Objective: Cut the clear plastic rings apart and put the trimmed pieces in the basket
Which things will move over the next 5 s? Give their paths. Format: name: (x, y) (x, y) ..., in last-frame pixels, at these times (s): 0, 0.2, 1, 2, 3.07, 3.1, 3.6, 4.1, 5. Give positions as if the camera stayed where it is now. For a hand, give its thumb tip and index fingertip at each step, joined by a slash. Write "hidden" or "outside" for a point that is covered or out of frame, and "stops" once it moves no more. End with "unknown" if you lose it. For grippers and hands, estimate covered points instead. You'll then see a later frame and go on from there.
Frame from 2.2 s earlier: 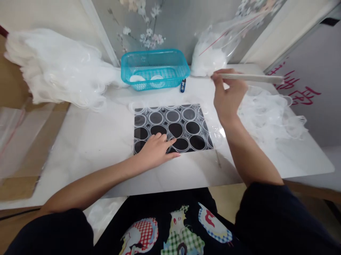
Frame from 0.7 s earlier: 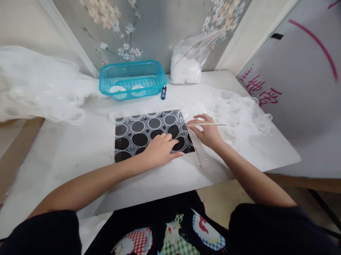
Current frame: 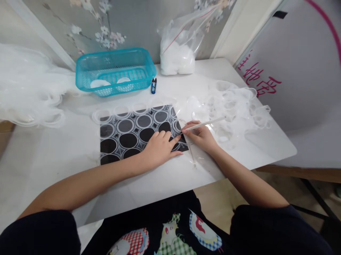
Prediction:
white craft knife: (202, 124) (203, 124) hidden hidden (129, 168) (127, 168) hidden hidden hidden
bunch of clear plastic rings: hidden hidden hidden (68, 187) (65, 147) (62, 148) (30, 191) (66, 178) hidden
left hand: (182, 153)/(179, 136) (182, 153)/(179, 136) (180, 152)/(175, 133) (70, 146)/(90, 141) (52, 122)/(56, 127) (48, 121)/(51, 126) unknown

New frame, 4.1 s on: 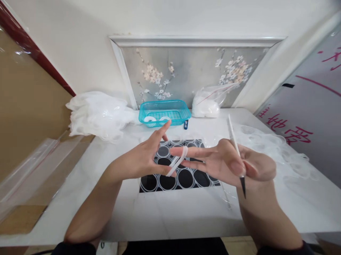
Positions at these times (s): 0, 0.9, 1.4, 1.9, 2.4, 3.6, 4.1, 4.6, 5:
white craft knife: (237, 152) (250, 165) (236, 165) (218, 159) (221, 166) (231, 150) (221, 147) (243, 161) (202, 153)
bunch of clear plastic rings: (177, 162) (174, 157) (172, 157) (168, 161) (169, 162) (167, 165) (169, 164) (163, 160) (165, 161)
left hand: (172, 172)/(168, 121) (163, 143)/(164, 137) (164, 142)/(168, 139) (168, 144)/(171, 144) (169, 142)/(170, 142) (162, 153)/(157, 157) (158, 173)/(144, 182) (154, 148)/(157, 153) (159, 151)/(164, 153)
right hand: (253, 169)/(243, 179) (232, 227)/(215, 219) (227, 224)/(210, 219) (206, 198)/(198, 197) (225, 205)/(212, 210) (243, 150)/(240, 162) (220, 139)/(217, 151) (185, 178)/(180, 177) (182, 178)/(177, 179)

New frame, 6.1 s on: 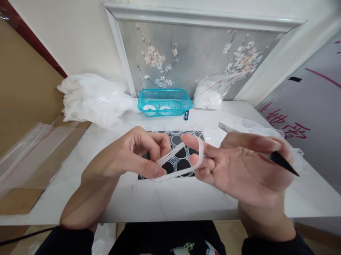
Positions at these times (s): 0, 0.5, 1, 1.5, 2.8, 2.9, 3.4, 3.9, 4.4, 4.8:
white craft knife: (256, 144) (255, 141) (260, 141) (259, 142) (211, 138) (213, 136) (218, 137) (202, 141) (156, 136) (159, 136)
bunch of clear plastic rings: (178, 159) (180, 155) (179, 152) (177, 149) (147, 99) (146, 104) (150, 108) stops
left hand: (173, 175)/(154, 180) (170, 175)/(162, 178) (167, 174)/(164, 177) (164, 162)/(154, 170) (148, 98)/(146, 99) (147, 103)/(147, 104) (152, 108)/(151, 107) (151, 155)/(151, 149) (146, 162)/(146, 151) (147, 162)/(147, 151)
right hand: (279, 142)/(255, 169) (265, 120)/(229, 160) (269, 120)/(237, 153) (275, 125)/(226, 148) (199, 141)/(197, 144) (201, 140)/(198, 144) (207, 141)/(204, 145) (192, 143)/(190, 145) (146, 145)/(146, 147) (147, 145)/(148, 146)

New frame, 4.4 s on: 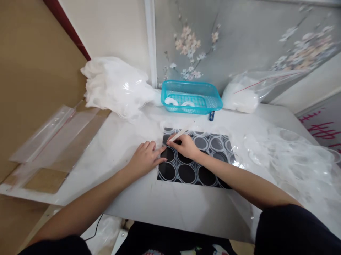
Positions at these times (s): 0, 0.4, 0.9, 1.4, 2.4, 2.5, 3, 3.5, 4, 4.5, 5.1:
white craft knife: (180, 134) (182, 134) (200, 107) (204, 139) (222, 128) (224, 127) (222, 143) (210, 134) (227, 138) (226, 138) (223, 139)
bunch of clear plastic rings: hidden hidden (177, 120) (184, 140) (211, 127) (214, 126) (200, 141) (204, 136) (203, 140) (206, 138) (210, 139)
left hand: (166, 159)/(165, 148) (167, 160)/(166, 148) (168, 160)/(166, 149) (183, 162)/(181, 149) (184, 160)/(183, 148) (187, 161)/(186, 148) (201, 161)/(197, 148) (200, 160)/(198, 148) (200, 151)/(197, 146) (199, 146)/(194, 144) (199, 144)/(195, 143)
right hand: (168, 142)/(167, 144) (168, 142)/(168, 143) (184, 116)/(177, 120) (187, 144)/(186, 146) unknown

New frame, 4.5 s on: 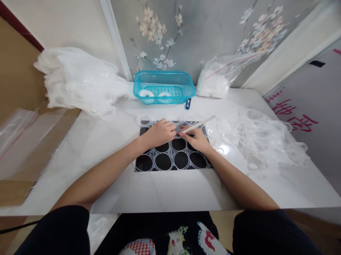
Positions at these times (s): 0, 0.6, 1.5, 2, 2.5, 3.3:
white craft knife: (196, 125) (194, 127) (194, 127) (194, 130) (232, 97) (213, 128)
bunch of clear plastic rings: (180, 128) (183, 129) (177, 130) (176, 131) (204, 103) (192, 129)
left hand: (174, 137)/(170, 135) (175, 134)/(171, 134) (171, 143)/(173, 139) (171, 142)/(174, 138) (170, 141)/(174, 139) (191, 150)/(188, 135)
right hand: (180, 133)/(178, 137) (179, 135)/(176, 137) (179, 133)/(177, 135) (179, 135)/(177, 136) (208, 100)/(200, 100) (195, 132)/(192, 134)

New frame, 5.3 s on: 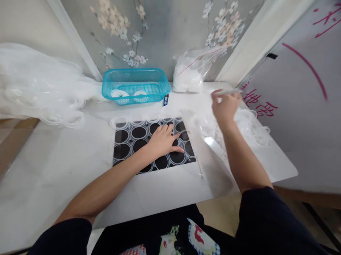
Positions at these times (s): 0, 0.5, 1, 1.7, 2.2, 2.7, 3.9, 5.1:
white craft knife: (228, 92) (191, 119) (186, 125) (187, 124) (188, 122) (185, 124) stops
left hand: (182, 151)/(179, 135) (164, 136)/(165, 132) (166, 135)/(166, 137) (169, 135)/(170, 136) (170, 133)/(170, 135) (165, 131)/(161, 135) (170, 134)/(168, 136) (169, 135)/(169, 137)
right hand: (211, 103)/(204, 104) (174, 128)/(172, 129) (173, 135)/(171, 137) (172, 135)/(171, 137) (173, 133)/(173, 136) (173, 133)/(174, 136) (172, 135)/(173, 137) (172, 138)/(172, 139)

